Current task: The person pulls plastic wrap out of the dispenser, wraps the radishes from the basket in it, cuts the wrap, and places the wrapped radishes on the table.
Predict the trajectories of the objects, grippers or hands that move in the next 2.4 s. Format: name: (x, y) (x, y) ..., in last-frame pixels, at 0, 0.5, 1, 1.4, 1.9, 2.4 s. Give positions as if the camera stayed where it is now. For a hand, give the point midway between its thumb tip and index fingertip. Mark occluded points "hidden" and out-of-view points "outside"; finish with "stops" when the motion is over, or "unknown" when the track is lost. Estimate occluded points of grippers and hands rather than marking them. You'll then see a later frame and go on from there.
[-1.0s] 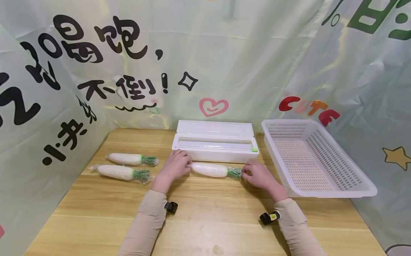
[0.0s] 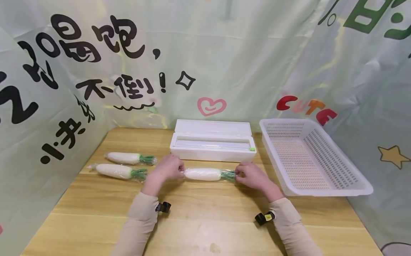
plastic-wrapped white radish: (209, 174) (199, 183) (180, 191) (159, 195) (137, 194) (120, 191)
left hand: (186, 177) (175, 187) (155, 196) (135, 199) (113, 194) (98, 188)
right hand: (240, 178) (229, 183) (211, 191) (191, 196) (169, 199) (150, 199)

